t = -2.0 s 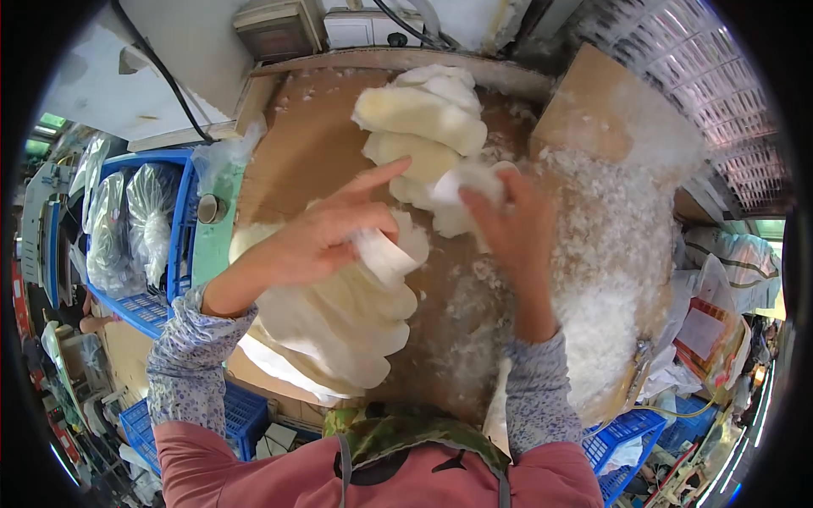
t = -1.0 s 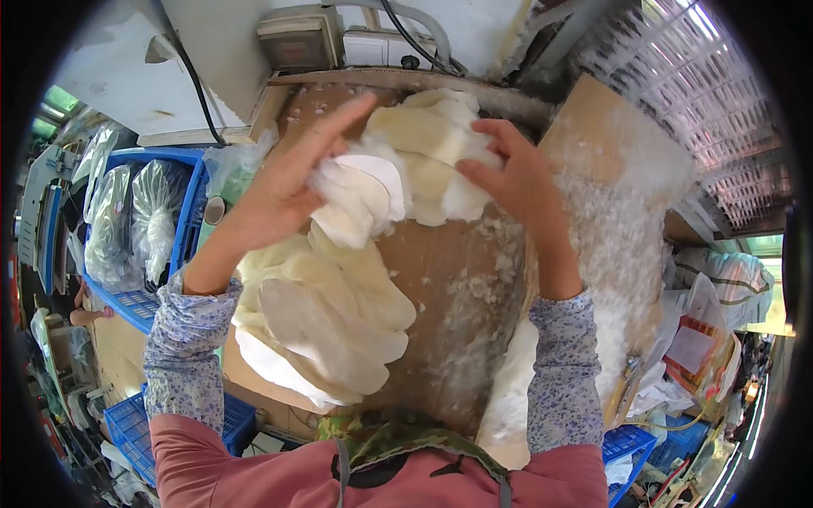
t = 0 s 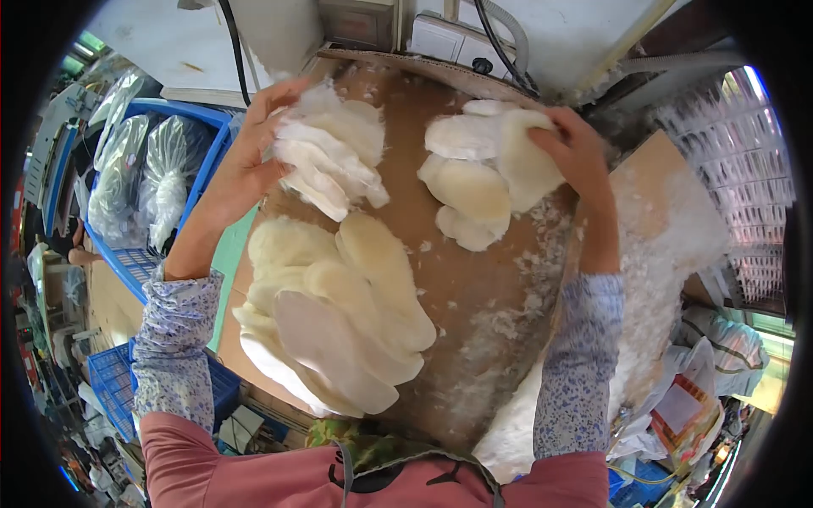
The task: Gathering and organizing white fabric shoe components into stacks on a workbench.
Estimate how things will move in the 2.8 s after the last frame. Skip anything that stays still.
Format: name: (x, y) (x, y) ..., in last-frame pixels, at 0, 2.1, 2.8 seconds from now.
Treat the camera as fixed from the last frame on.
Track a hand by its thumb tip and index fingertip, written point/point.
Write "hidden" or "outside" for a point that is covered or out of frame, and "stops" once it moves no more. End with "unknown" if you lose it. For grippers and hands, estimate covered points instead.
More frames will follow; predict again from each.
bunch of cream fleece insoles: (330, 152) (276, 171) (290, 183)
left hand: (289, 165)/(317, 109) (214, 183)/(207, 141) (241, 190)/(240, 137)
right hand: (529, 132)/(532, 118) (441, 118)/(441, 102) (449, 138)/(444, 117)

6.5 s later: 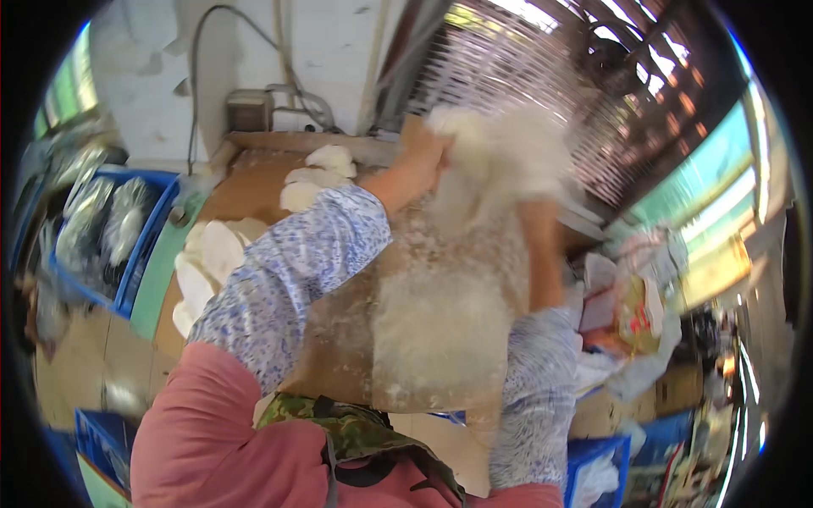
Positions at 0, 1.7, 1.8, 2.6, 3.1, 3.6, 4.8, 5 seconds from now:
bunch of cream fleece insoles: (493, 159) (520, 183) (495, 201) (339, 157) (271, 214) (247, 273) (259, 246) (259, 246)
left hand: (462, 140)/(465, 129) (387, 107)/(396, 93) (407, 126)/(419, 112) (335, 149)/(349, 139) (239, 201)/(264, 163) (207, 255)/(204, 232) (245, 257)/(255, 232) (236, 253)/(251, 232)
right hand: (570, 222)/(576, 213) (545, 187)/(554, 172) (550, 198)/(558, 183) (554, 228)/(554, 206) (463, 220)/(448, 193) (256, 229)/(248, 225) (383, 207)/(389, 201) (390, 194)/(393, 191)

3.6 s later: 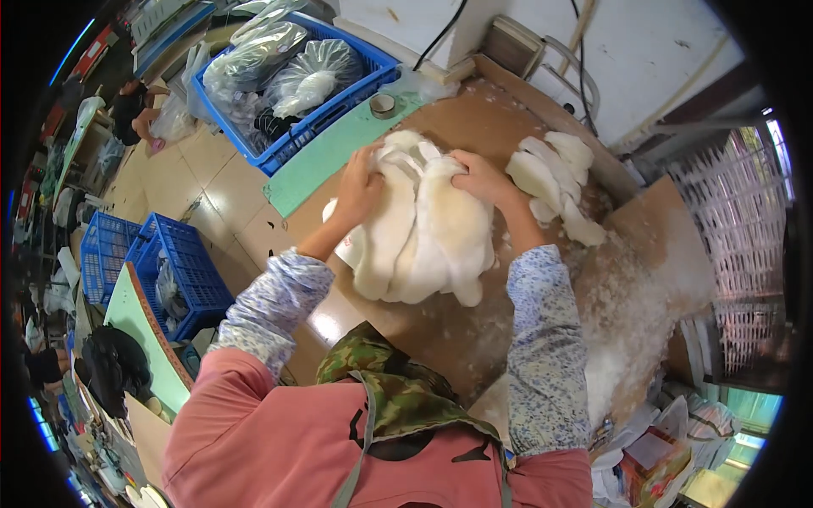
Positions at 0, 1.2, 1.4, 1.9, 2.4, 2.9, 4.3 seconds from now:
bunch of cream fleece insoles: (419, 226) (447, 203) stops
bunch of white fleece shoe linings: (544, 178) (544, 178) (544, 178) (529, 184) (550, 175) (551, 166) (509, 109)
left hand: (375, 177)/(383, 147) (423, 202)/(448, 179) (420, 200)/(450, 183) (441, 178)/(465, 176) (533, 152)/(542, 146) (552, 152)/(560, 145) (505, 83)/(513, 84)
right hand: (457, 182)/(445, 168) (570, 216)/(577, 213) (586, 211)/(590, 209) (516, 174)/(517, 169) (555, 181)/(562, 178) (570, 194)/(574, 190) (537, 155)/(545, 145)

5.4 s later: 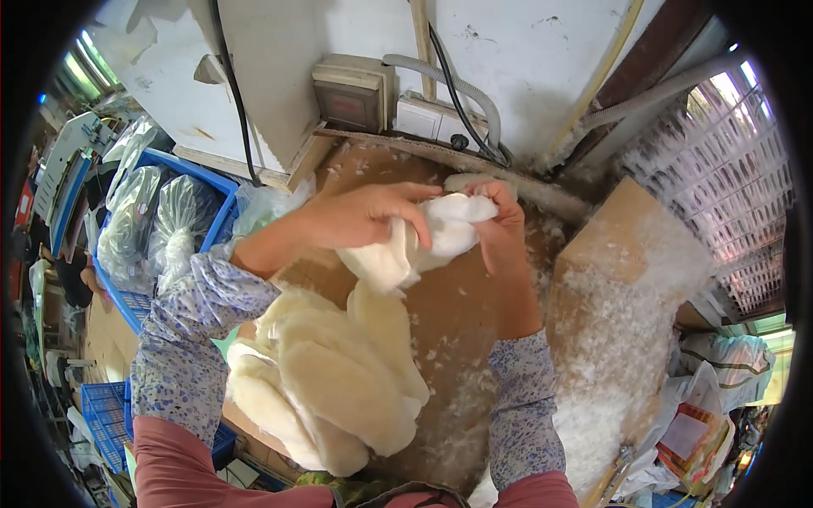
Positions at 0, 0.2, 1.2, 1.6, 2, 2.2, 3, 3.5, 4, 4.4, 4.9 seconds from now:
bunch of white fleece shoe linings: (387, 254) (382, 255) (359, 248) (359, 254) (348, 238) (342, 237) (371, 252) (370, 253) (342, 238) (497, 431) outside
white fleece piece: (470, 182) (470, 182) (470, 182) (470, 182) (470, 182) (470, 182) (470, 182) (477, 195) (494, 225) (640, 307) outside
left hand: (379, 233)/(419, 238) (380, 235)/(424, 233) (343, 227)/(377, 227) (332, 238)/(368, 214) (321, 221)/(334, 200) (316, 220)/(336, 204) (351, 242)/(396, 175) (326, 234)/(358, 224) (296, 218)/(316, 199) (475, 428)/(521, 432) outside
right hand: (462, 213)/(466, 195) (440, 220)/(445, 193) (407, 235)/(412, 214) (417, 223)/(414, 203) (460, 205)/(463, 191) (470, 209)/(474, 197) (436, 260)/(411, 239) (494, 203)/(503, 202) (514, 229)/(515, 213) (679, 310)/(673, 291) outside/(650, 500)

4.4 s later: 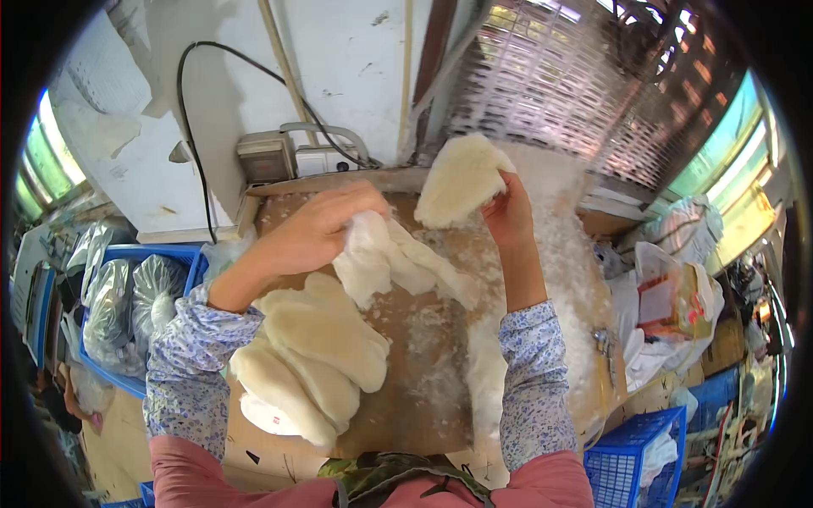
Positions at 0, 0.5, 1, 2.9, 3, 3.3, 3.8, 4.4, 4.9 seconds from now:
bunch of white fleece shoe linings: (391, 258) (490, 389) (539, 447) (611, 214) (607, 235) (627, 280) (649, 256) (552, 333) (447, 320)
white fleece piece: (462, 180) (566, 283) (593, 427) hidden hidden hidden hidden hidden hidden
left hand: (361, 234)/(378, 219) (488, 366)/(505, 349) (513, 425)/(534, 407) (457, 388)/(473, 373) (449, 391)/(464, 371) (489, 370)/(492, 334) (537, 351)/(547, 329) (555, 348)/(536, 298) (431, 294)/(420, 287)
right hand: (496, 170)/(485, 164) (570, 314)/(572, 278) (577, 426)/(583, 392) (650, 228)/(640, 207) (645, 225)/(638, 205) (636, 261)/(644, 236) (670, 240)/(678, 231) (567, 329)/(572, 283) (603, 283)/(609, 264)

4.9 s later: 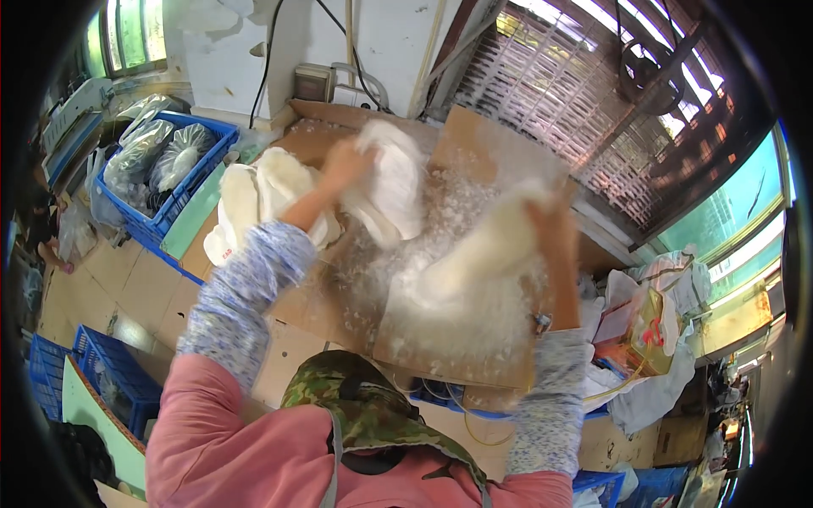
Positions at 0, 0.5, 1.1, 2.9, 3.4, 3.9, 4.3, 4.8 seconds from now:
bunch of white fleece shoe linings: (387, 180) (492, 195) (450, 239) (485, 116) (440, 123) (476, 130) (391, 107) (326, 111)
white fleece insole: (489, 248) hidden hidden (416, 254) (416, 233) (430, 187) (464, 289) (461, 192)
left hand: (380, 145)/(379, 151) (450, 154)/(448, 145) (452, 186)/(465, 183) (453, 77)/(461, 72) (424, 97)/(427, 85) (442, 105)/(450, 97) (369, 71)/(366, 57) (282, 65)/(292, 63)
right hand: (533, 209)/(546, 204) (494, 221)/(499, 212) (488, 239)/(482, 213) (581, 236)/(589, 241) (528, 233)/(533, 231) (460, 231)/(465, 224) (465, 217)/(465, 206) (500, 145)/(498, 146)

